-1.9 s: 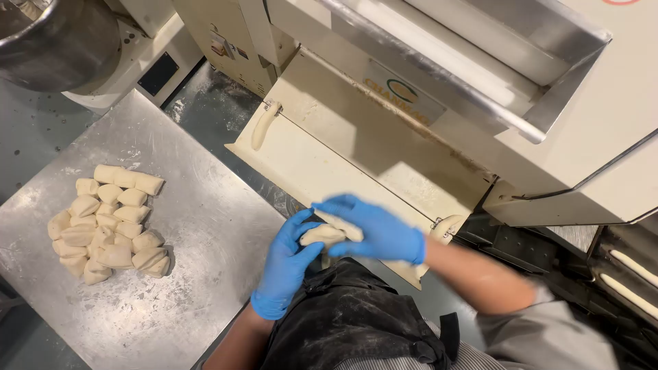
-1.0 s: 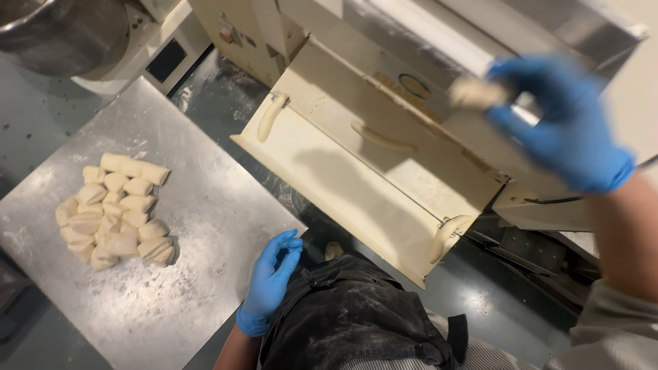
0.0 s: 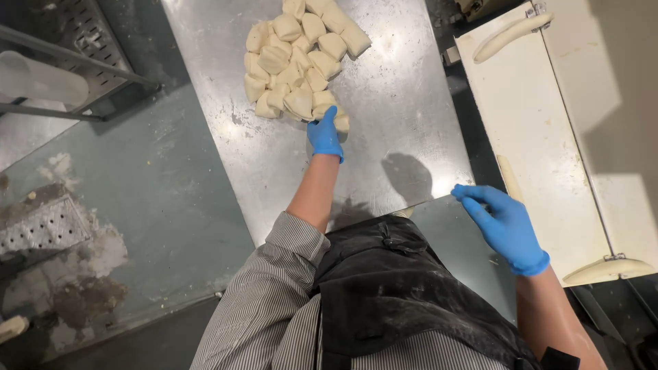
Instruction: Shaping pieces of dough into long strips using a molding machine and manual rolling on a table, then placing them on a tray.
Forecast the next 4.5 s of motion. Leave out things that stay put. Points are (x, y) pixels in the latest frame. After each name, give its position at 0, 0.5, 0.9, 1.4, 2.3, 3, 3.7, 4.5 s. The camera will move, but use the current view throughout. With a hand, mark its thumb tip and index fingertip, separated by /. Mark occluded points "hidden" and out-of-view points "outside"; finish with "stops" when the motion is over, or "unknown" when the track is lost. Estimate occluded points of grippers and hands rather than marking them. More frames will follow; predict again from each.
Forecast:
dough piece: hidden hidden hidden hidden (624, 279) outside outside outside
dough piece: hidden hidden hidden (389, 229) outside (516, 215) outside hidden
dough piece: (331, 111) (364, 203) (391, 208) (495, 240) hidden outside stops
left hand: (333, 110)/(319, 109) (361, 214)/(363, 195) (389, 219)/(381, 204) (396, 234)/(378, 212) (652, 306)/outside (502, 204)/(502, 191) outside (607, 234)/(610, 225)
right hand: (464, 201)/(457, 191) (382, 236)/(385, 196) (405, 217)/(402, 205) (518, 245)/(513, 231) outside outside outside outside

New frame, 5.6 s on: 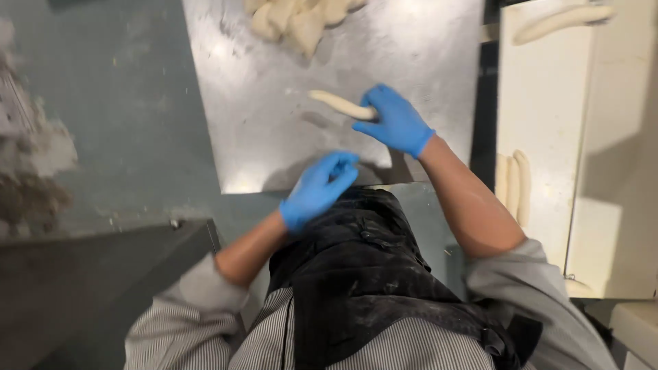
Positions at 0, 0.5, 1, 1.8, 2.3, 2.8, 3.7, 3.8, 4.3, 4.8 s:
dough piece: (342, 105) (332, 162) (333, 144) (343, 169) (351, 79) (362, 124) outside outside outside outside
left hand: (353, 173)/(352, 161) (340, 184)/(349, 152) (342, 169)/(332, 114) (322, 207)/(309, 168) (329, 110)/(313, 64) (350, 132)/(345, 118) outside outside outside (595, 361)/(588, 333)
right hand: (359, 126)/(371, 108) (332, 164)/(340, 126) (338, 134)/(348, 101) (367, 194)/(379, 154) (418, 48)/(443, 14) (508, 263)/(527, 251) outside outside outside outside

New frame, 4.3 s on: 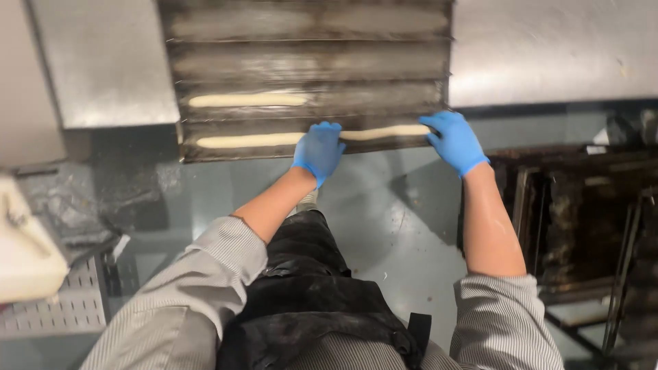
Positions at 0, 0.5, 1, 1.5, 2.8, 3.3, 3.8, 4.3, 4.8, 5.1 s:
dough piece: (380, 133) (442, 211) stops
left hand: (342, 146)/(337, 135) (224, 286)/(218, 267) outside outside outside outside outside outside outside outside
right hand: (428, 137)/(422, 120) (260, 212)/(255, 201) (113, 267)/(109, 254) (134, 311)/(141, 295) outside outside outside outside outside outside

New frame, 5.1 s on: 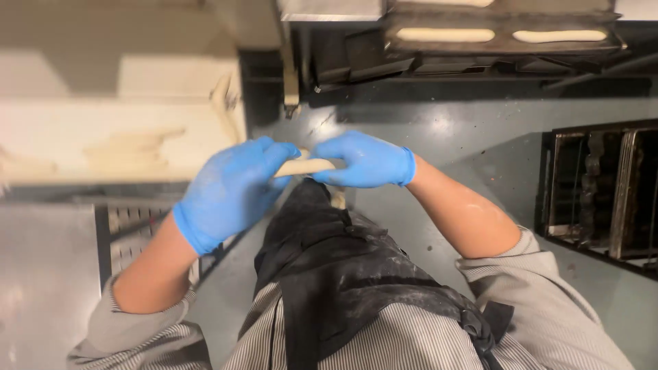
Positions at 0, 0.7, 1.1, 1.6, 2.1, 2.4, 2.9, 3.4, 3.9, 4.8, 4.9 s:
dough piece: (304, 166) outside outside outside stops
dough piece: (93, 300) (93, 300) (93, 300) (93, 300) (93, 300) (204, 240) outside outside outside outside outside
left hand: (286, 183)/(294, 158) (560, 14)/(558, 8) (520, 27)/(516, 22) (430, 111)/(421, 96) (297, 275)/(285, 262) (278, 354)/(265, 339) outside (172, 339)/(163, 339) (207, 348)/(179, 347) outside outside
right hand: (318, 181)/(306, 162) (616, 21)/(614, 10) (599, 29)/(599, 9) (500, 52)/(500, 53) (285, 156)/(287, 150) (252, 192)/(254, 177) (236, 271)/(240, 263) (146, 364)/(137, 354) (194, 359)/(172, 335) (207, 347)/(181, 321) (244, 353)/(216, 333)

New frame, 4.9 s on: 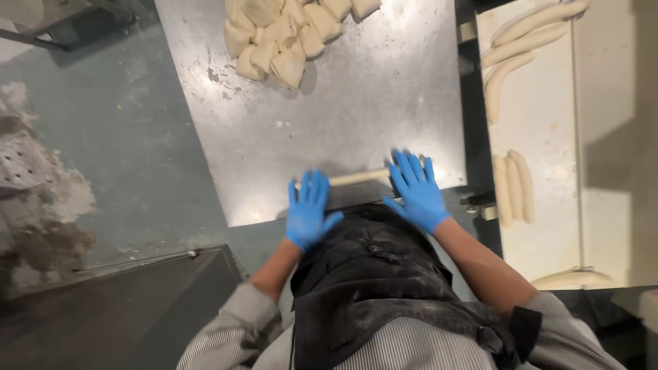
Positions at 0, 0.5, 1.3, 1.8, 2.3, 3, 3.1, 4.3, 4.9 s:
dough piece: (358, 178) (335, 115) (487, 240) (617, 327) outside outside stops
dough piece: (525, 186) (525, 186) (525, 186) (525, 186) (525, 186) hidden hidden (399, 201) (333, 217)
left hand: (341, 211)/(322, 173) (319, 162)/(304, 122) (529, 347)/(550, 336) outside outside (622, 347)/(621, 330) (582, 333)/(579, 316) (348, 282)/(352, 263) (334, 243)/(342, 217)
right hand: (384, 195)/(393, 157) (380, 88)/(399, 42) outside outside outside outside outside (401, 218)/(411, 201) (325, 238)/(329, 205)

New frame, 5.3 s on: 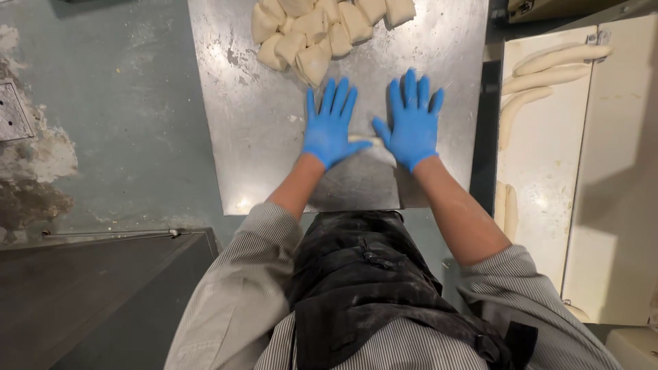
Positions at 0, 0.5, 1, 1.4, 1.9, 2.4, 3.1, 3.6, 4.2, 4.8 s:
dough piece: (511, 213) (511, 213) (511, 213) (511, 213) (511, 213) (511, 213) (511, 213) (511, 213) (511, 213) (553, 333)
dough piece: (367, 140) (361, 158) (343, 107) (504, 224) outside outside outside outside hidden hidden
left hand: (370, 150)/(353, 98) (337, 191)/(331, 147) (310, 119)/(304, 112) (454, 201)/(442, 195) outside outside outside outside (448, 363)/(444, 338) (424, 351)/(420, 328)
right hand: (374, 129)/(394, 91) (369, 162)/(372, 123) (461, 166)/(486, 143) (517, 292)/(534, 277) outside outside outside outside (542, 258)/(540, 247) (539, 249)/(545, 245)

